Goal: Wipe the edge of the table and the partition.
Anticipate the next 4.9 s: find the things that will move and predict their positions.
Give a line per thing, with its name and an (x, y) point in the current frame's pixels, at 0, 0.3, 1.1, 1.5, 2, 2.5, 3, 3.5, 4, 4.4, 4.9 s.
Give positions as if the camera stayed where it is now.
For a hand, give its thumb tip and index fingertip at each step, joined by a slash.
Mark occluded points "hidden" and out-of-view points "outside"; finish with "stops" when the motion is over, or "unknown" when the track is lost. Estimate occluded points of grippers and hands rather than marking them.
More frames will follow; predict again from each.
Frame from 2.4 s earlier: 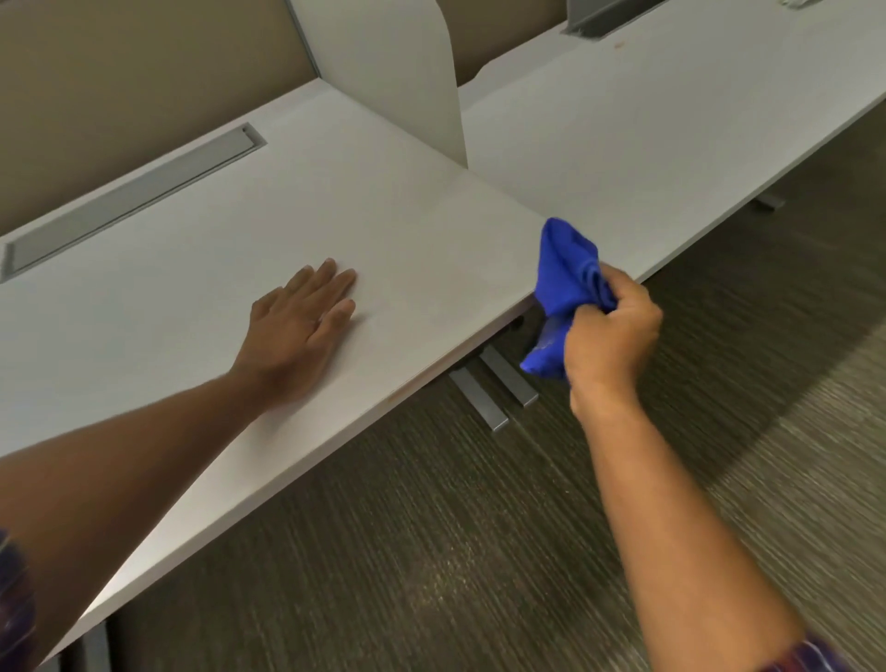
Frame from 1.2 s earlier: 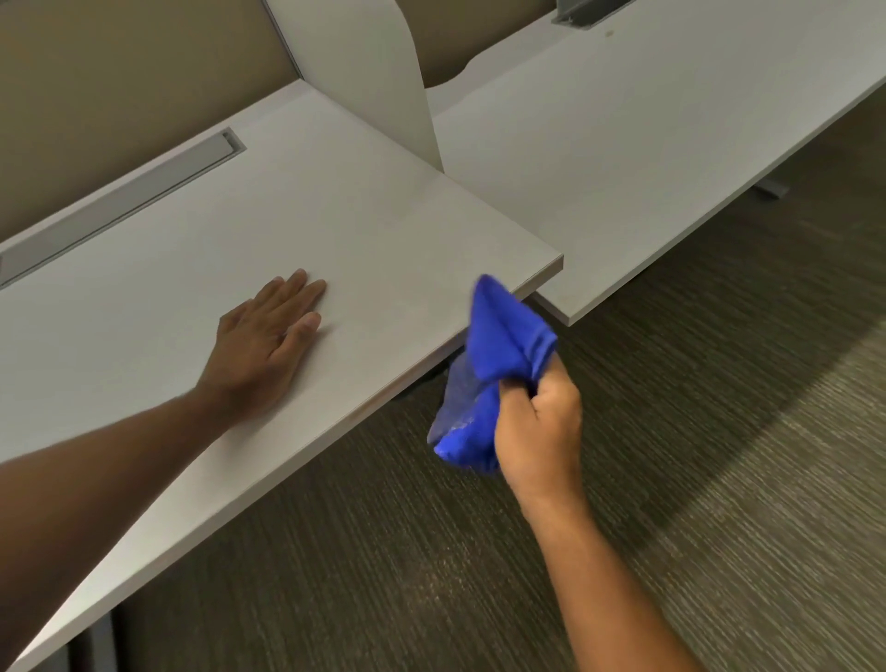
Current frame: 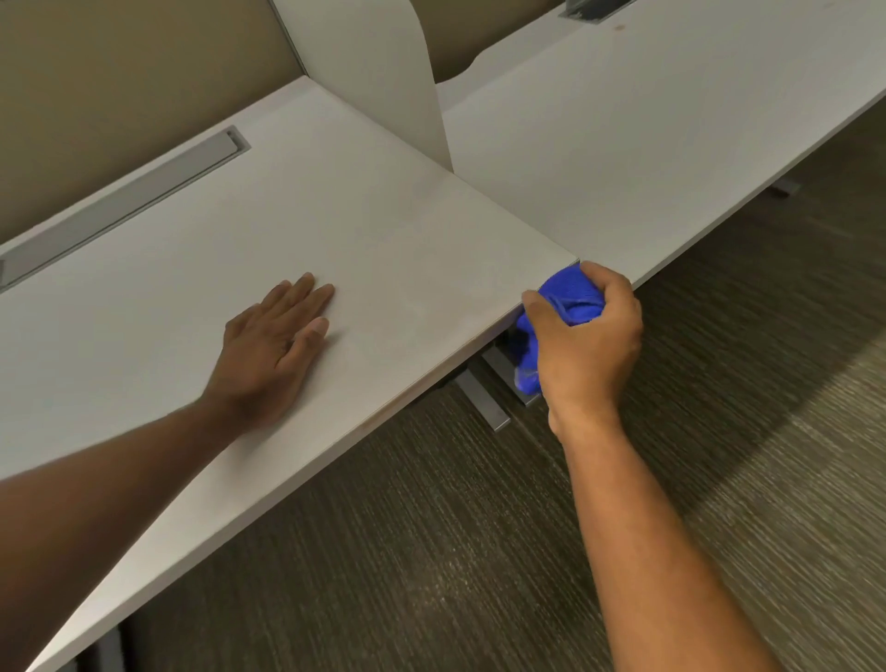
blue cloth: (565, 305) (597, 313) (545, 278) (454, 363) (524, 302) (299, 486) (414, 402) (250, 525) (302, 478) (233, 472) (213, 574)
left hand: (316, 318)/(326, 284) (314, 320)/(327, 285) (313, 320)/(325, 284) (318, 320)/(326, 284) (315, 320)/(323, 283) (315, 322)/(327, 290) (309, 320)/(325, 290) (315, 321)/(329, 306) (216, 347)/(237, 326) (167, 394)/(176, 384) (170, 396)/(175, 364)
right hand: (537, 299)/(593, 262) (604, 291)/(635, 286) (518, 285)/(564, 242) (425, 388)/(476, 336) (503, 316)/(538, 283) (284, 512)/(316, 455) (403, 415)/(424, 386) (235, 546)/(258, 500) (288, 484)/(309, 440) (238, 520)/(221, 475) (225, 591)/(239, 542)

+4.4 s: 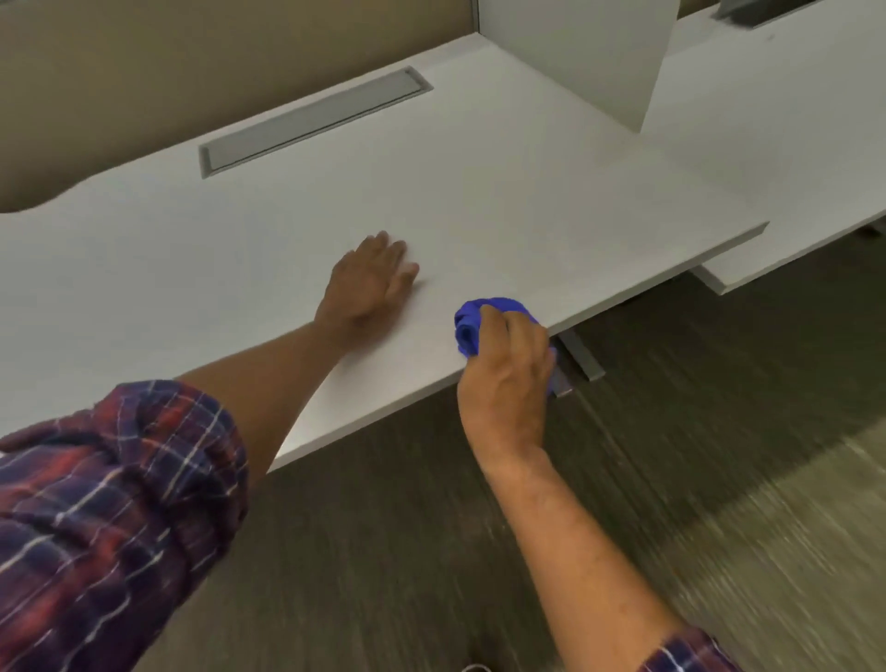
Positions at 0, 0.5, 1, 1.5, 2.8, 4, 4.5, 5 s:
blue cloth: (487, 324) (495, 383) (428, 396) (622, 227) (579, 146) (437, 191) (349, 344) (410, 242)
left hand: (408, 267)/(397, 265) (406, 270)/(395, 251) (406, 266)/(395, 251) (403, 263)/(394, 245) (387, 270)/(369, 244) (388, 258)/(368, 240) (301, 211)/(331, 224) (316, 166)/(354, 215)
right hand: (481, 363)/(481, 324) (507, 395)/(520, 363) (413, 421)/(429, 387) (633, 214)/(651, 206) (570, 186)/(572, 145) (460, 217)/(438, 181) (373, 380)/(328, 324) (403, 207)/(409, 216)

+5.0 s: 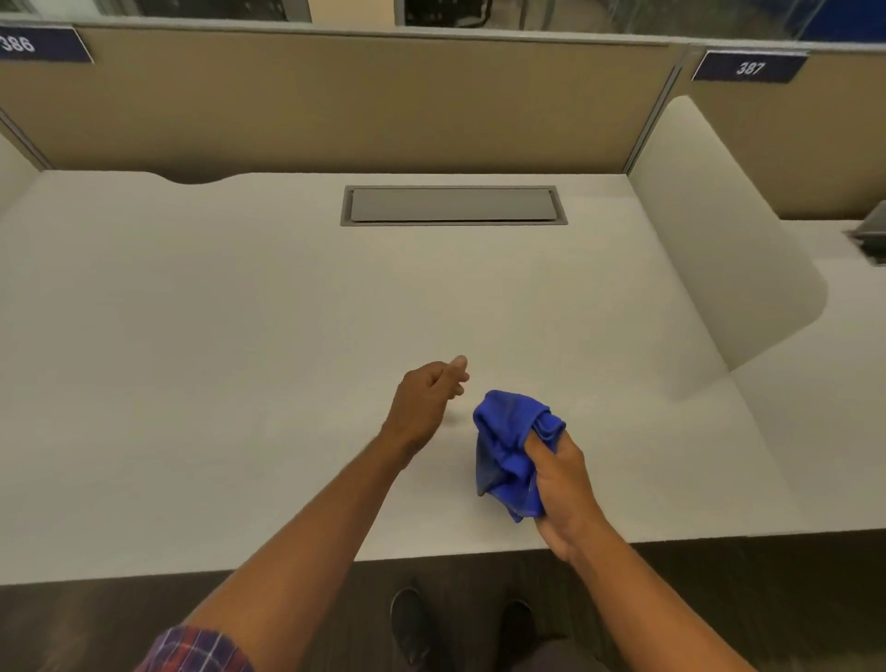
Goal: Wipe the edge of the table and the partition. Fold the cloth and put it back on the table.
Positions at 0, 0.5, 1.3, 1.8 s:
blue cloth: (512, 448) (555, 375) (610, 311) (599, 268)
left hand: (466, 357)/(474, 386) (549, 359)/(544, 358) (585, 297)/(555, 288) (574, 254)/(551, 229)
right hand: (521, 424)/(518, 414) (629, 363)/(618, 330) (643, 295)/(649, 287) (623, 256)/(637, 239)

